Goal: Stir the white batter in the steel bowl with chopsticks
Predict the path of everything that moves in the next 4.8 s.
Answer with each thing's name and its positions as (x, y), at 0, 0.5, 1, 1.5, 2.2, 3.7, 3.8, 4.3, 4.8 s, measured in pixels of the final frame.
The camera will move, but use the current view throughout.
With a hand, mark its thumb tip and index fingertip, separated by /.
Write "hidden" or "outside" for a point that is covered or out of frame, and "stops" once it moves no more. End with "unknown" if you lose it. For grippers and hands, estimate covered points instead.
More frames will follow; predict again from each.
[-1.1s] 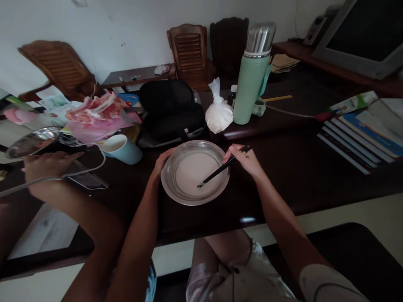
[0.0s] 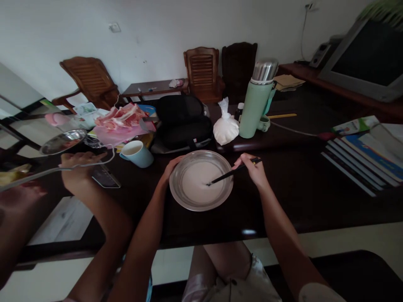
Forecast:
black chopsticks: (232, 172) (231, 168) (225, 168) (221, 172) (225, 169) (231, 175) (224, 176) (228, 175) (232, 174)
right hand: (240, 155)/(233, 165) (239, 155)/(233, 163) (232, 159)/(227, 165) (228, 164)/(222, 169) (231, 160)/(226, 166) (237, 157)/(232, 166) (232, 161)/(227, 169) (234, 159)/(229, 168) (239, 156)/(233, 166)

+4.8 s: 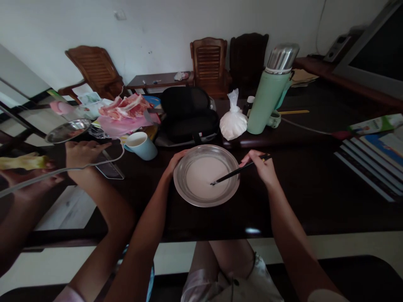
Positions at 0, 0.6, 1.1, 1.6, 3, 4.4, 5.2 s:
black chopsticks: (239, 170) (233, 173) (238, 171) (241, 165) (232, 164) (229, 173) (238, 169)
right hand: (248, 152)/(240, 162) (241, 156)/(235, 165) (247, 152)/(240, 162) (251, 150)/(243, 158) (240, 155)/(234, 161) (238, 158)/(232, 167) (245, 153)/(237, 162)

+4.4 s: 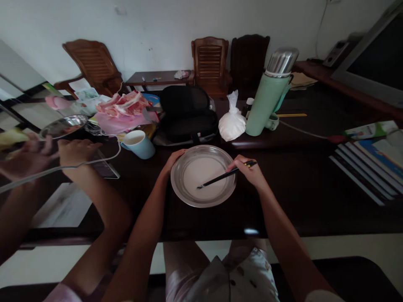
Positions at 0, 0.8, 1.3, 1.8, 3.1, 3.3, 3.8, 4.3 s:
black chopsticks: (227, 174) (235, 171) (233, 170) (233, 171) (234, 166) (226, 172) stops
left hand: (185, 152)/(191, 153) (184, 152)/(191, 153) (148, 156)/(164, 152) (86, 169)/(121, 154) (172, 153)/(181, 155) (186, 151)/(192, 153) (185, 151)/(191, 153) (129, 160)/(143, 155)
right hand: (236, 160)/(230, 168) (243, 155)/(235, 163) (240, 156)/(233, 164) (241, 155)/(233, 165) (242, 153)/(235, 161) (235, 158)/(229, 167) stops

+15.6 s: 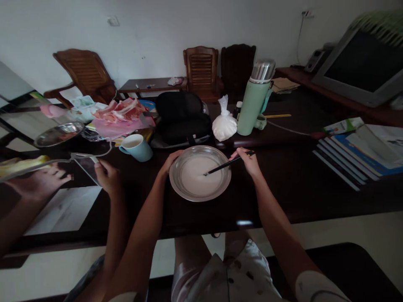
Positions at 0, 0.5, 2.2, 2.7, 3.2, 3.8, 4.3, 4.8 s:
black chopsticks: (229, 164) (228, 163) (219, 167) (219, 165) (227, 162) (227, 168) stops
right hand: (236, 148)/(230, 157) (235, 149)/(230, 158) (226, 155)/(221, 161) (225, 156)/(220, 162) (235, 149)/(230, 157) stops

